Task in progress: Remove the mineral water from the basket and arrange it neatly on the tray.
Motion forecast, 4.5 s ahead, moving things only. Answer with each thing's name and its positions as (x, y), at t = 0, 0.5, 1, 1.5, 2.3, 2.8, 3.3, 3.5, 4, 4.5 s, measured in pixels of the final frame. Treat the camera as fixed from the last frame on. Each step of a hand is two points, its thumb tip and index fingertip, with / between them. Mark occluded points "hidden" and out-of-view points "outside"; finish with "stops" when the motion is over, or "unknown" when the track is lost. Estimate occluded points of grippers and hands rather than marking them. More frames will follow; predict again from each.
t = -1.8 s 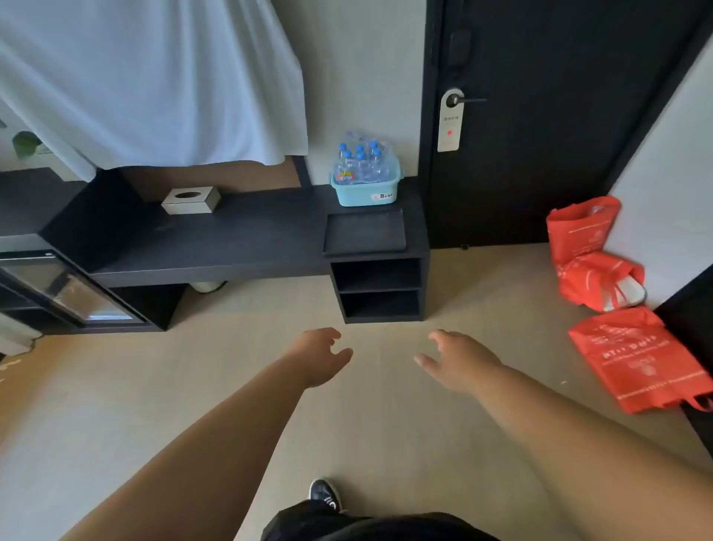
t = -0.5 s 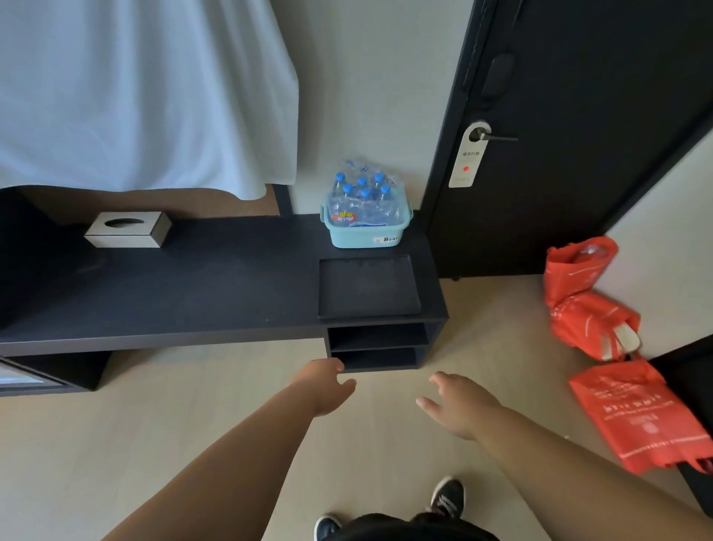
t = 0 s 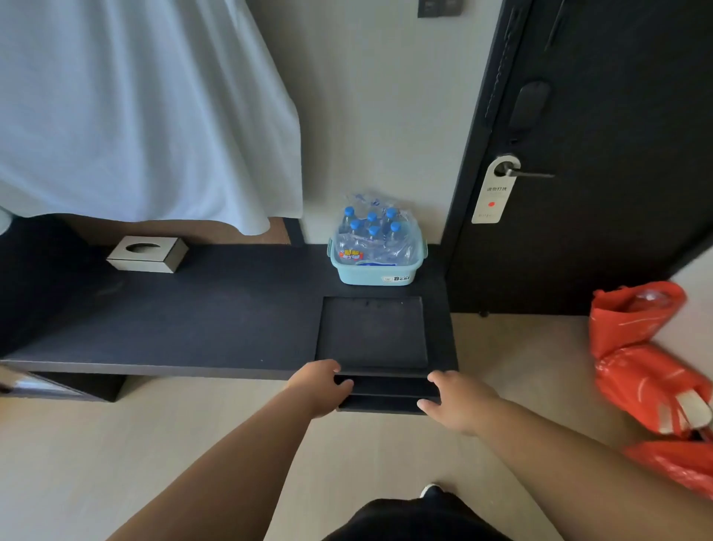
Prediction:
blue-capped water bottle: (353, 242) (353, 242) (353, 242) (353, 242) (353, 242) (358, 241) (352, 221) (348, 207) (341, 189) (335, 241)
blue-capped water bottle: (373, 247) (373, 247) (373, 247) (373, 247) (373, 247) (374, 245) (372, 222) (367, 209) (363, 192) (358, 243)
left hand: (350, 379)/(337, 367) (375, 343)/(360, 335) (353, 282)/(345, 279) (329, 247)/(326, 246) (351, 223)/(348, 222) (355, 229)/(353, 229) (352, 214)/(350, 211) (350, 193)/(347, 193) (347, 173)/(341, 172) (338, 227)/(331, 231)
right hand: (420, 396)/(431, 374) (435, 349)/(443, 333) (405, 293)/(419, 285) (372, 265)/(388, 261) (377, 228)/(385, 225) (372, 235)/(377, 234) (370, 208)/(379, 210) (366, 190)/(379, 192) (358, 170)/(370, 172) (352, 224)/(363, 227)

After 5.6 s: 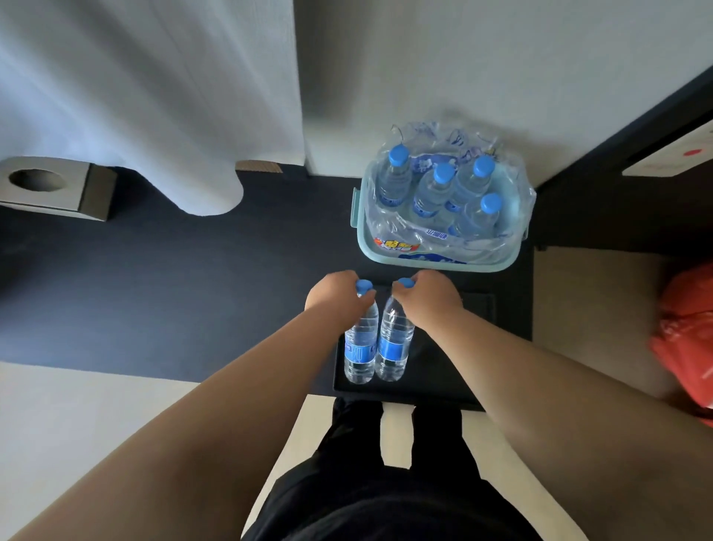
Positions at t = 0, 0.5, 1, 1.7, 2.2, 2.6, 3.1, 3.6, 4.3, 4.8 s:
blue-capped water bottle: (393, 178) (393, 178) (393, 178) (393, 178) (395, 174) (403, 182) (410, 189) (448, 221) (440, 316) (427, 353)
blue-capped water bottle: (433, 193) (433, 193) (433, 193) (433, 193) (435, 191) (433, 191) (458, 197) (510, 232) (483, 326) (467, 351)
left hand: (367, 291)/(354, 293) (369, 282)/(356, 291) (368, 282)/(354, 286) (396, 194)/(384, 189) (405, 170)/(394, 150) (408, 169)/(402, 164) (426, 174)/(426, 165) (482, 193)/(474, 181) (454, 304)/(447, 297) (437, 311)/(421, 315)
right hand: (396, 283)/(409, 296) (385, 284)/(399, 299) (400, 291)/(408, 305) (461, 217)/(465, 229) (439, 190)/(457, 166) (438, 179)/(447, 173) (460, 180)/(468, 174) (518, 194)/(543, 177) (481, 311)/(493, 305) (459, 317)/(464, 319)

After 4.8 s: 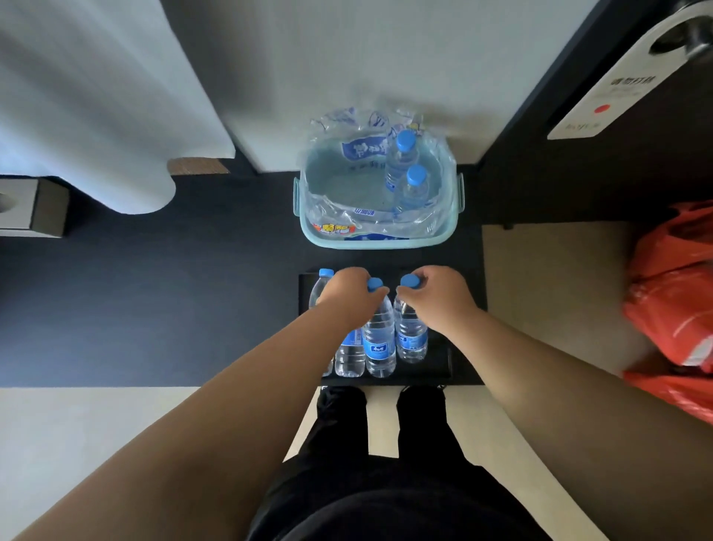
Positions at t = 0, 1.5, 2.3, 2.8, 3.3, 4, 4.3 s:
blue-capped water bottle: (411, 322) (427, 323) stops
blue-capped water bottle: (401, 159) (401, 159) (408, 157) (390, 173) (365, 166) (351, 257) (358, 318)
blue-capped water bottle: (413, 190) (413, 190) (412, 191) (413, 193) (417, 166) (397, 257) (398, 309)
left hand: (381, 287)/(367, 293) (348, 216)/(341, 217) (407, 154)/(412, 132) (387, 157)/(385, 149) (372, 135)/(362, 127) (359, 217)/(341, 211) (362, 277)/(344, 282)
right hand: (400, 290)/(405, 291) (410, 231)/(417, 225) (410, 181)/(422, 168) (412, 179)/(422, 172) (414, 151)/(425, 143) (388, 221)/(408, 216) (392, 278)/(404, 280)

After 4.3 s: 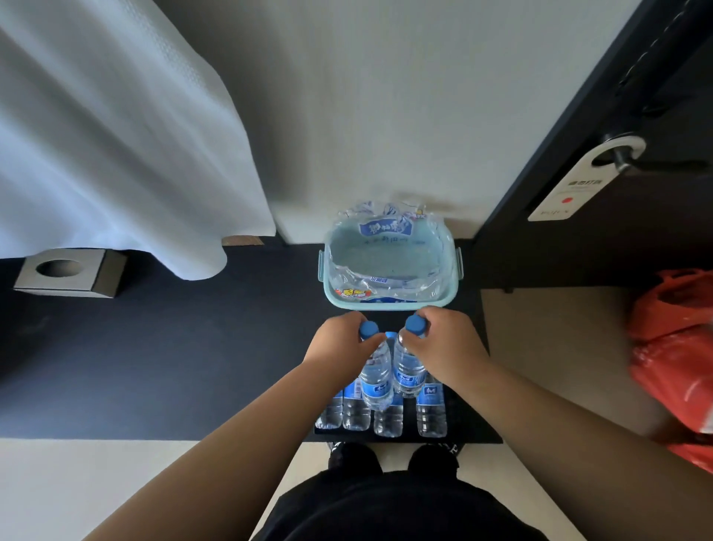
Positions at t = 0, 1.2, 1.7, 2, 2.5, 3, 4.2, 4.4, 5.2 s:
black rectangular tray: (388, 388) (388, 388) (388, 388) (388, 388) (388, 388) (387, 384) (383, 373) (378, 370) (322, 353)
blue-capped water bottle: (330, 406) (330, 406) (330, 406) (330, 406) (330, 406) (331, 367) (318, 362) (305, 361) (198, 370)
blue-capped water bottle: (355, 396) (355, 396) (355, 396) (355, 396) (355, 396) (354, 376) (346, 369) (338, 364) (271, 353)
blue-capped water bottle: (389, 408) (389, 408) (389, 408) (389, 408) (389, 408) (404, 373) (399, 364) (394, 365) (305, 392)
blue-capped water bottle: (431, 396) (431, 396) (431, 396) (431, 396) (431, 396) (435, 355) (431, 342) (432, 342) (340, 379)
blue-capped water bottle: (375, 369) (384, 370) (382, 371) (382, 371) (382, 371) (382, 371) (377, 363) (370, 360) (313, 348)
blue-capped water bottle: (410, 360) (432, 387) (432, 389) (432, 389) (432, 389) (432, 390) (433, 384) (430, 382) (387, 374)
left hand: (379, 333)/(364, 337) (378, 353)/(371, 358) (339, 382)/(332, 381) (331, 389)/(321, 391) (333, 391)/(312, 391) (343, 374)/(315, 387) (332, 364)/(315, 379) (323, 358)/(304, 373) (255, 342)/(243, 362)
right hand: (404, 334)/(414, 335) (429, 334)/(438, 342) (451, 363)/(463, 364) (452, 372)/(465, 371) (448, 382)/(467, 384) (448, 358)/(451, 391) (444, 334)/(442, 362) (442, 328)/(443, 356) (399, 305)/(409, 353)

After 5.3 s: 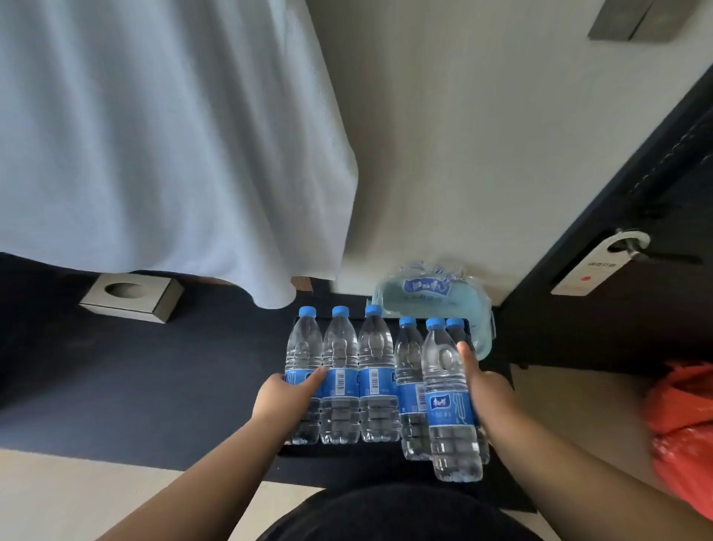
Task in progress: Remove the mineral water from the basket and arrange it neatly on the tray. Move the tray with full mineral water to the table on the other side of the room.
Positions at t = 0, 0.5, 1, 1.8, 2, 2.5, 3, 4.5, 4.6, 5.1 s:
black rectangular tray: (379, 386) (366, 448) outside outside outside outside outside outside outside outside
blue-capped water bottle: (303, 374) (278, 469) outside outside outside outside outside outside outside outside
blue-capped water bottle: (340, 377) (318, 452) outside outside outside outside outside outside outside outside
blue-capped water bottle: (411, 390) (398, 440) (349, 536) outside outside outside outside outside outside outside
blue-capped water bottle: (466, 363) (448, 395) (393, 463) outside outside outside outside outside outside outside
blue-capped water bottle: (378, 376) (359, 436) outside outside outside outside outside outside outside outside
blue-capped water bottle: (448, 402) (440, 449) (391, 527) outside outside outside outside outside outside outside
left hand: (324, 367)/(305, 389) (298, 444)/(283, 473) outside outside outside outside outside outside outside outside
right hand: (460, 341)/(458, 391) (436, 378)/(447, 412) (374, 448)/(396, 469) outside outside outside outside outside outside outside

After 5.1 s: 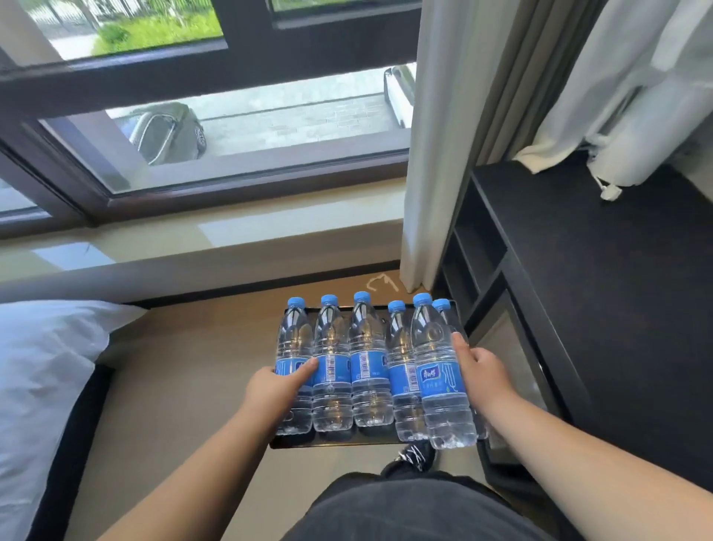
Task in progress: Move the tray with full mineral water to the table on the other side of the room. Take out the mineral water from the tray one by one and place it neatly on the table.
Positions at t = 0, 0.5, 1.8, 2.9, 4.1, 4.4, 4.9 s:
black rectangular tray: (371, 375) (451, 280) (586, 249) (592, 250) (599, 252) stops
blue-capped water bottle: (294, 366) (382, 260) (565, 205) (563, 210) (574, 197) (606, 179) (659, 153)
blue-capped water bottle: (331, 366) (411, 270) (578, 225) stops
blue-capped water bottle: (403, 374) (485, 276) (605, 260) (614, 258) (623, 261) stops
blue-capped water bottle: (452, 340) (557, 230) (674, 255) (677, 251) (693, 253) stops
blue-capped water bottle: (369, 361) (450, 268) (598, 242) (603, 242) stops
blue-capped water bottle: (439, 374) (512, 292) (612, 304) (626, 300) (640, 280) (689, 246) outside
left hand: (319, 362)/(303, 377) (403, 263)/(384, 277) (579, 214)/(550, 219) (589, 211)/(564, 206) (644, 184)/(618, 183) (663, 162)/(644, 154) (707, 133)/(696, 129)
right hand: (453, 334)/(452, 368) (534, 259)/(526, 298) (664, 317)/(611, 324) (687, 317)/(667, 321) (695, 246)/(693, 263) outside outside

